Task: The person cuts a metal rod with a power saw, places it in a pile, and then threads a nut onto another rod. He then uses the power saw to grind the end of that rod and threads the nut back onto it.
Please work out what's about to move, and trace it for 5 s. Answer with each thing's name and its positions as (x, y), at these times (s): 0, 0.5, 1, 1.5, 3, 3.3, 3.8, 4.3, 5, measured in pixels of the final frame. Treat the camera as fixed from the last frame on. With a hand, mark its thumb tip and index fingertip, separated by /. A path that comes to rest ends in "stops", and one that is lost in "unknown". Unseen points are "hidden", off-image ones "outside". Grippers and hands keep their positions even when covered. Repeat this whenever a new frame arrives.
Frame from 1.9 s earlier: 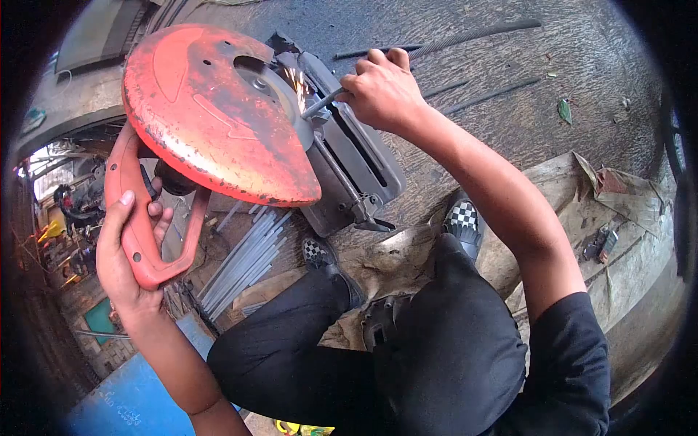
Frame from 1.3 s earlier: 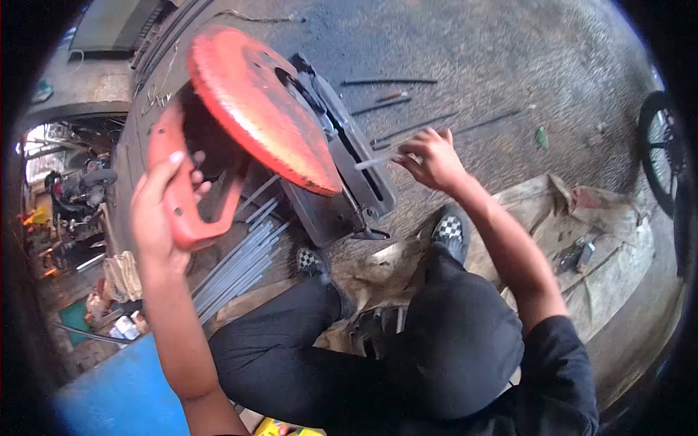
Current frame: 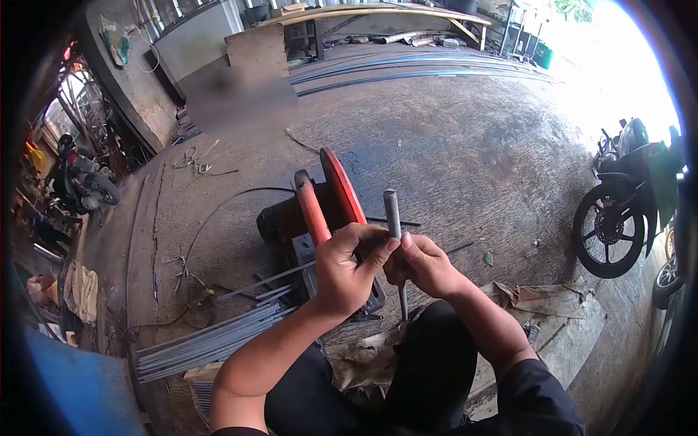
short threaded metal rod: (397, 246) (421, 215) (413, 228) (411, 221) (329, 170) (323, 195) (328, 194) (315, 195) (328, 199)
steel hex nut: hidden hidden hidden hidden (186, 229) (189, 238) (195, 250) (188, 248) (189, 266)
red chop saw: (322, 205) (351, 204) (355, 209) (359, 211) (299, 242) stops
left hand: (393, 244)/(389, 236) (330, 209)/(305, 197) (325, 210)/(315, 206) (328, 209)/(313, 203) (174, 226)/(182, 227) (183, 247)/(191, 239) (185, 256)/(191, 246) (183, 255)/(178, 240) (195, 275)/(177, 254)
right hand: (406, 231)/(398, 269) (415, 209)/(414, 226) (386, 234)/(393, 234) (383, 235)/(391, 234) (413, 157)/(403, 155) (410, 171)/(396, 170) (418, 165)/(407, 163) (385, 185)/(405, 150) (383, 184)/(396, 164)

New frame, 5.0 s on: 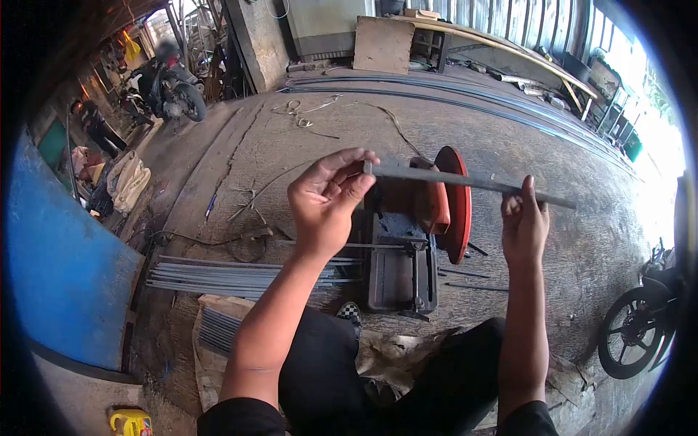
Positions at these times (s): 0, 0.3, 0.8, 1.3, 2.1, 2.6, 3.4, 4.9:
short threaded metal rod: (471, 182) (475, 188) (478, 188) (482, 188) (482, 187) (485, 185) (487, 188) (488, 191)
steel hex nut: (368, 167) (388, 184) (388, 189) (385, 188) (378, 186) (377, 183) stops
left hand: (368, 178)/(362, 150) (388, 196)/(383, 163) (388, 202)/(382, 165) (385, 200)/(381, 163) (381, 196)/(377, 160) (372, 181)/(375, 171) (362, 177)/(363, 172) (360, 173)/(370, 177)
right hand: (523, 186)/(528, 179) (519, 186)/(518, 180) (515, 187)/(516, 181) (518, 188)/(521, 180) (523, 179)/(526, 169) (533, 184)/(529, 173) (542, 192)/(537, 185) (537, 194)/(532, 187)

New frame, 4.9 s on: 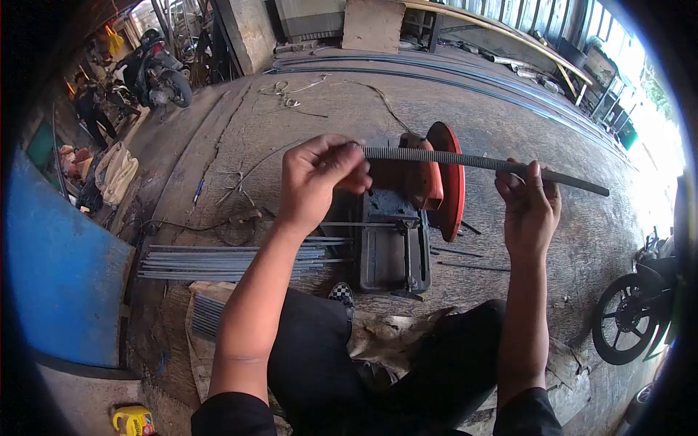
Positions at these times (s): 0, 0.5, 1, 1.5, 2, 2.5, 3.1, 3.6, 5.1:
short threaded metal rod: (484, 163) (482, 160) (484, 161) (486, 164) (524, 195) (468, 171) (412, 207) (418, 206) (427, 212)
steel hex nut: (360, 152) (352, 146) (354, 148) (356, 151) (320, 146) (301, 160) (300, 153) (310, 149) (334, 160)
left hand: (346, 141)/(357, 146) (357, 156)/(362, 140) (344, 134)/(354, 151) (349, 139)/(352, 159) (292, 133)/(335, 137) (275, 156)/(323, 148) (282, 176)/(301, 140) (303, 169)/(313, 135) (333, 176)/(329, 137)
right hand: (537, 168)/(531, 161) (539, 168)/(531, 160) (538, 168)/(531, 160) (540, 169)/(535, 163) (564, 188)/(562, 163) (465, 223)/(462, 195) (440, 238)/(436, 214) (436, 229)/(441, 208) (429, 227)/(438, 207)

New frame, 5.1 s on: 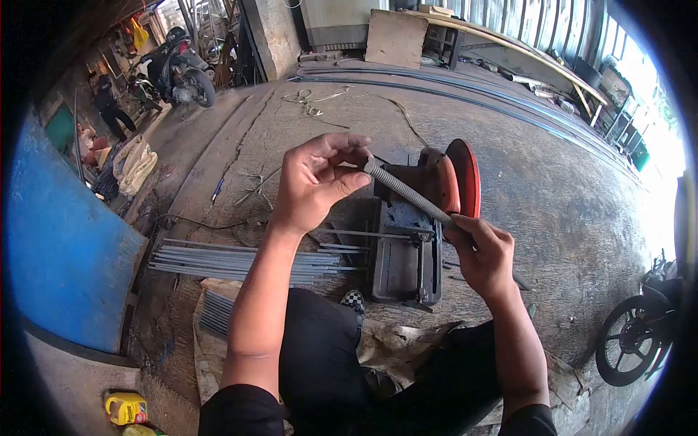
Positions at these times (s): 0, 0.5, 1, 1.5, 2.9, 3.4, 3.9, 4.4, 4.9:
short threaded metal rod: (447, 220) (447, 225) (443, 224) (445, 235) (444, 234) (444, 236) (434, 249) (420, 259) (421, 256)
steel hex nut: (369, 166) (384, 179) (385, 187) (390, 194) (396, 192) (404, 197) stops
left hand: (366, 180)/(365, 145) (380, 196)/(379, 152) (382, 204)/(382, 161) (385, 212)/(384, 167) (395, 205)/(396, 167) (398, 212)/(402, 172) (402, 212)/(405, 175) (409, 211)/(412, 179) (404, 204)/(407, 174)
right hand: (448, 234)/(457, 216) (444, 239)/(456, 226) (438, 240)/(449, 223) (439, 241)/(450, 231) (429, 242)/(446, 224) (436, 246)/(450, 221) (433, 250)/(432, 231) (417, 275)/(407, 251) (416, 276)/(406, 253)

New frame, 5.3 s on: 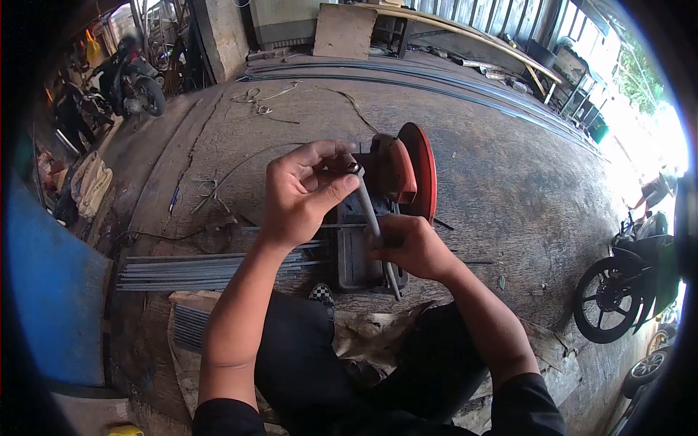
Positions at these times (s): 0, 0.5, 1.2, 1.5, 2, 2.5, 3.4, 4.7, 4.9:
short threaded metal rod: (377, 234) (371, 226) (368, 231) (372, 212) (386, 209) (407, 198) (269, 203) (219, 315) (217, 317)
steel hex nut: (356, 170) (332, 155) (317, 148) (289, 135) (292, 135) (306, 140) hidden hidden hidden
left hand: (350, 180)/(352, 149) (326, 165)/(326, 134) (306, 155)/(306, 125) (281, 144)/(280, 116) (281, 143)/(280, 115) (301, 145)/(307, 128) (240, 203)/(251, 202) (211, 313)/(210, 309) (211, 315)/(210, 311)
right hand: (384, 253)/(372, 241) (375, 265)/(369, 248) (381, 270)/(372, 265) (388, 242)/(379, 222) (398, 226)/(390, 213) (420, 222)/(419, 205) (269, 211)/(274, 208) (249, 316)/(244, 312) (247, 315)/(242, 312)

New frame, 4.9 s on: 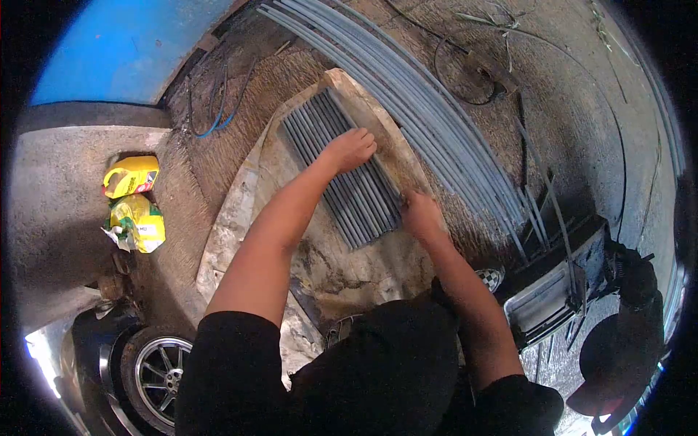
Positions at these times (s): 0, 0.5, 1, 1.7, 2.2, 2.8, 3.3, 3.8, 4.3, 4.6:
steel hex nut: hidden hidden hidden (508, 204) hidden hidden hidden (524, 290) stops
long threaded metal rod: (554, 205) (554, 205) (554, 205) (554, 205) (554, 205) (554, 205) (554, 205) (544, 210) (542, 207) (549, 220)
left hand: (363, 153)/(368, 147) (360, 145)/(368, 138) (356, 140)/(366, 137) (507, 211)/(506, 203) (554, 208)/(556, 199) (543, 193)/(534, 199) (537, 307)/(545, 306) (542, 160)/(535, 164) (542, 165)/(538, 165) (551, 182)/(547, 183)
right hand: (406, 205)/(404, 192) (405, 198)/(405, 190) (404, 204)/(399, 192) (513, 219)/(517, 207) (570, 319)/(574, 310) (512, 350)/(503, 342) (509, 345)/(506, 340) (507, 346)/(505, 342) (512, 339)/(508, 344) (510, 351)/(505, 353)

